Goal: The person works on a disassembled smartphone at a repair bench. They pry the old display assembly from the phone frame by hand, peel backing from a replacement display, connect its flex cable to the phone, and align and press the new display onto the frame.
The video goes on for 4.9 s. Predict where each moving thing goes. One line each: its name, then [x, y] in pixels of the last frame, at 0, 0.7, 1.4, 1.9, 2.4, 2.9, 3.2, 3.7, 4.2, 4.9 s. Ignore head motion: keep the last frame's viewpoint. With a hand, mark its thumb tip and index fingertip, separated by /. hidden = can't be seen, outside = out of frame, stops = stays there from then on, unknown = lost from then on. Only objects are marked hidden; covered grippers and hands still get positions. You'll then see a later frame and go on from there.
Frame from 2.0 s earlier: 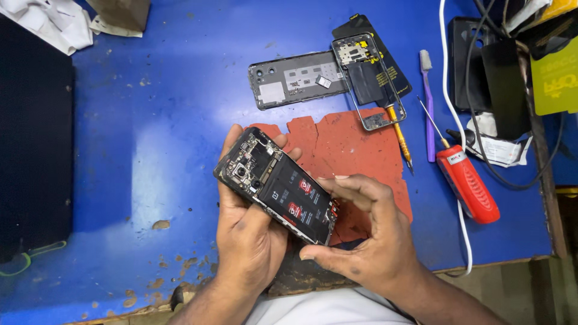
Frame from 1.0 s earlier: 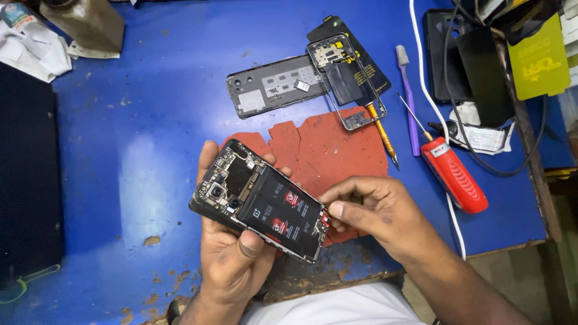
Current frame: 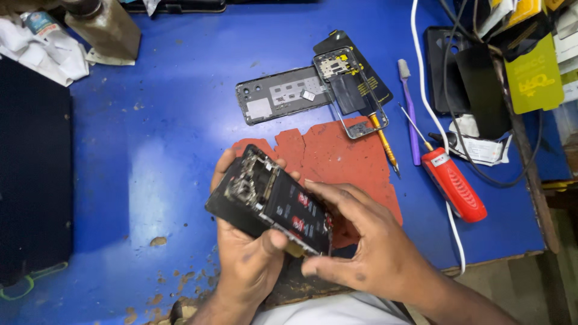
opened phone body with battery and circuit board: [282, 203] [316, 167] [325, 177] stops
black display panel with orange flex cable: [239, 210] [257, 210] [254, 209] [274, 207] [275, 208] [276, 212] [281, 228] [280, 222] stops
tan adhesive backing piece: hidden [270, 246] [259, 249] [277, 252] [278, 255] [279, 251] [274, 265] [272, 271] stops
left hand: [278, 235]/[233, 151] [237, 185]/[231, 150] [193, 176]/[244, 138] [225, 182]/[272, 140] [231, 189]/[279, 146] [229, 179]/[269, 143] [237, 184]/[278, 152] [241, 187]/[289, 158] [241, 190]/[289, 161] [242, 192]/[289, 160]
right hand: [312, 267]/[311, 186] [359, 210]/[317, 187] [336, 219]/[338, 171] [301, 239]/[296, 229] [288, 240]/[287, 233] [301, 233]/[297, 225] [303, 232]/[300, 226] [286, 254]/[275, 246] [285, 259]/[272, 250] [286, 261]/[271, 251]

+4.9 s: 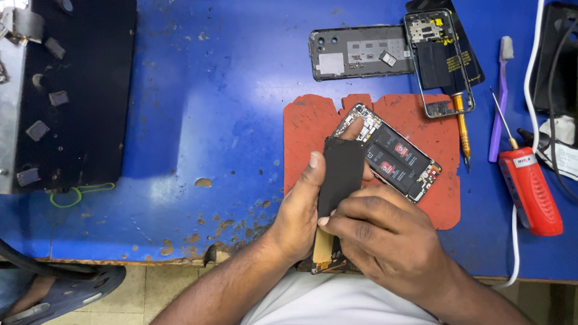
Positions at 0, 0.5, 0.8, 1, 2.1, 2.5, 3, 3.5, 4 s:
black display panel with orange flex cable: [337, 191] [336, 191] [336, 191] [337, 191] [338, 191] [339, 185] [342, 176] [340, 179] [333, 188]
left hand: [310, 150]/[356, 128] [312, 151]/[355, 127] [314, 153]/[352, 127] [315, 155]/[351, 129] [317, 152]/[353, 126] [312, 152]/[360, 126] [316, 151]/[361, 131] [323, 156]/[361, 141] [312, 146]/[357, 135]
right hand: [337, 232]/[329, 219] [342, 234]/[333, 222] [335, 233]/[329, 219] [333, 236]/[328, 221] [341, 233]/[335, 220] [335, 229]/[336, 215] [332, 232]/[332, 210] [332, 233]/[334, 217] [331, 227]/[339, 213]

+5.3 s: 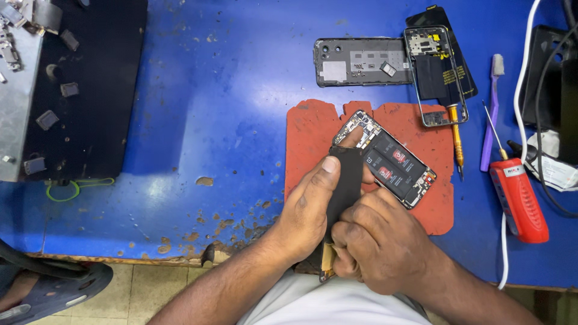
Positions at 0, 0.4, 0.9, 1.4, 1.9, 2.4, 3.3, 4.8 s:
black display panel with orange flex cable: [340, 200] [333, 196] [348, 189] [343, 190] [338, 187] [333, 185] [330, 184] [332, 189]
tan adhesive backing piece: [328, 256] [321, 245] [320, 245] [324, 243] [323, 242] [319, 242] [321, 242] [325, 251]
left hand: [328, 157]/[371, 168] [318, 150]/[348, 129] [338, 166]/[361, 150] [328, 156]/[353, 138] [322, 149]/[350, 127] [310, 144]/[345, 123] [309, 141]/[337, 117] [308, 139]/[358, 153]
right hand: [343, 241]/[341, 232] [330, 245]/[337, 217] [334, 227]/[339, 221] [335, 228]/[344, 222] [339, 239]/[344, 229] [339, 243]/[345, 240] [330, 245]/[339, 238] [333, 261]/[342, 253]

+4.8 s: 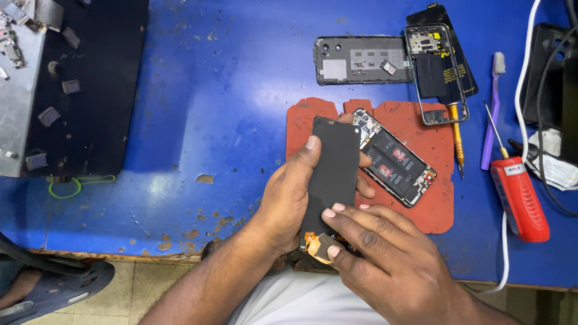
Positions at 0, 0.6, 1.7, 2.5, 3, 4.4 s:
black display panel with orange flex cable: [331, 187] [323, 183] [386, 157] stops
tan adhesive backing piece: [323, 248] [329, 257] [346, 181] [362, 186] [348, 193] [361, 194]
left hand: [307, 137]/[357, 151] [301, 133]/[342, 128] [333, 193]/[351, 146] [331, 184]/[350, 155] [331, 181]/[352, 157] [336, 190]/[351, 165]
right hand: [332, 259]/[341, 250] [344, 268]/[347, 253] [361, 188]/[359, 171] [365, 191]/[364, 178] [361, 200]/[361, 190] [365, 199]/[366, 190]

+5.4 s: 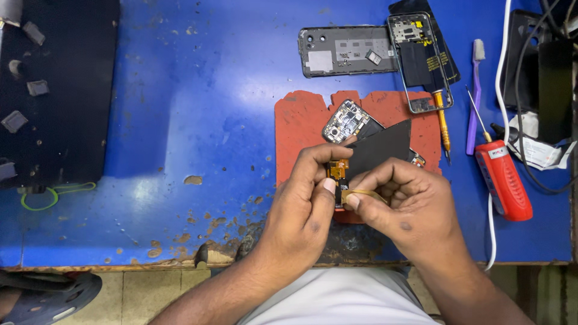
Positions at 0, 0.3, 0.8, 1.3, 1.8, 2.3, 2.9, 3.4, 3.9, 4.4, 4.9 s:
black display panel with orange flex cable: [374, 153] [374, 152] [375, 149] [372, 153] [376, 152] [367, 149] [344, 148] [335, 157] [366, 167] [371, 169] [371, 167]
tan adhesive backing piece: [359, 192] [359, 195] [364, 191] [351, 187] [364, 186] [431, 151] [476, 164] [456, 122] stops
left hand: [329, 182]/[344, 155] [329, 183]/[346, 153] [334, 189]/[347, 155] [327, 187]/[332, 150] [328, 193]/[332, 157] [314, 184]/[316, 150] [285, 178]/[290, 147] [276, 184]/[280, 152] [298, 184]/[303, 146] [309, 177]/[323, 174] [313, 175]/[327, 170]
right hand: [357, 200]/[361, 194] [354, 202]/[358, 195] [356, 199]/[370, 179] [369, 189]/[371, 177] [377, 187]/[384, 179] [448, 159]/[454, 156] [491, 168]/[493, 155] [486, 162]/[504, 146] [416, 169]/[426, 126] [414, 167]/[423, 126] [413, 165]/[422, 125]

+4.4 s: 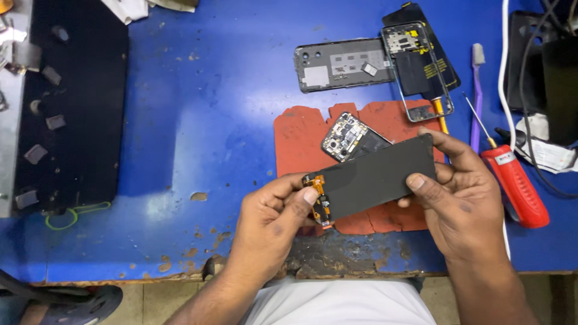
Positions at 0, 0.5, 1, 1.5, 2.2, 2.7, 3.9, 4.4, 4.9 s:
black display panel with orange flex cable: [371, 181] [372, 179] [372, 178] [375, 181] [375, 183] [371, 192] [355, 227] [355, 231] [349, 232]
left hand: [309, 192]/[324, 187] [313, 190]/[327, 183] [312, 201]/[327, 181] [315, 203]/[328, 186] [317, 200]/[323, 201] [315, 198]/[321, 195] [333, 201]/[335, 206] [333, 202]/[337, 205] [335, 206]/[335, 214]
right hand: [416, 177]/[423, 135] [414, 175]/[422, 135] [416, 174]/[420, 133] [418, 178]/[427, 134] [417, 181]/[429, 139] [437, 167]/[452, 130] [370, 192]/[373, 188] [374, 189]/[376, 188] [367, 212]/[374, 210]

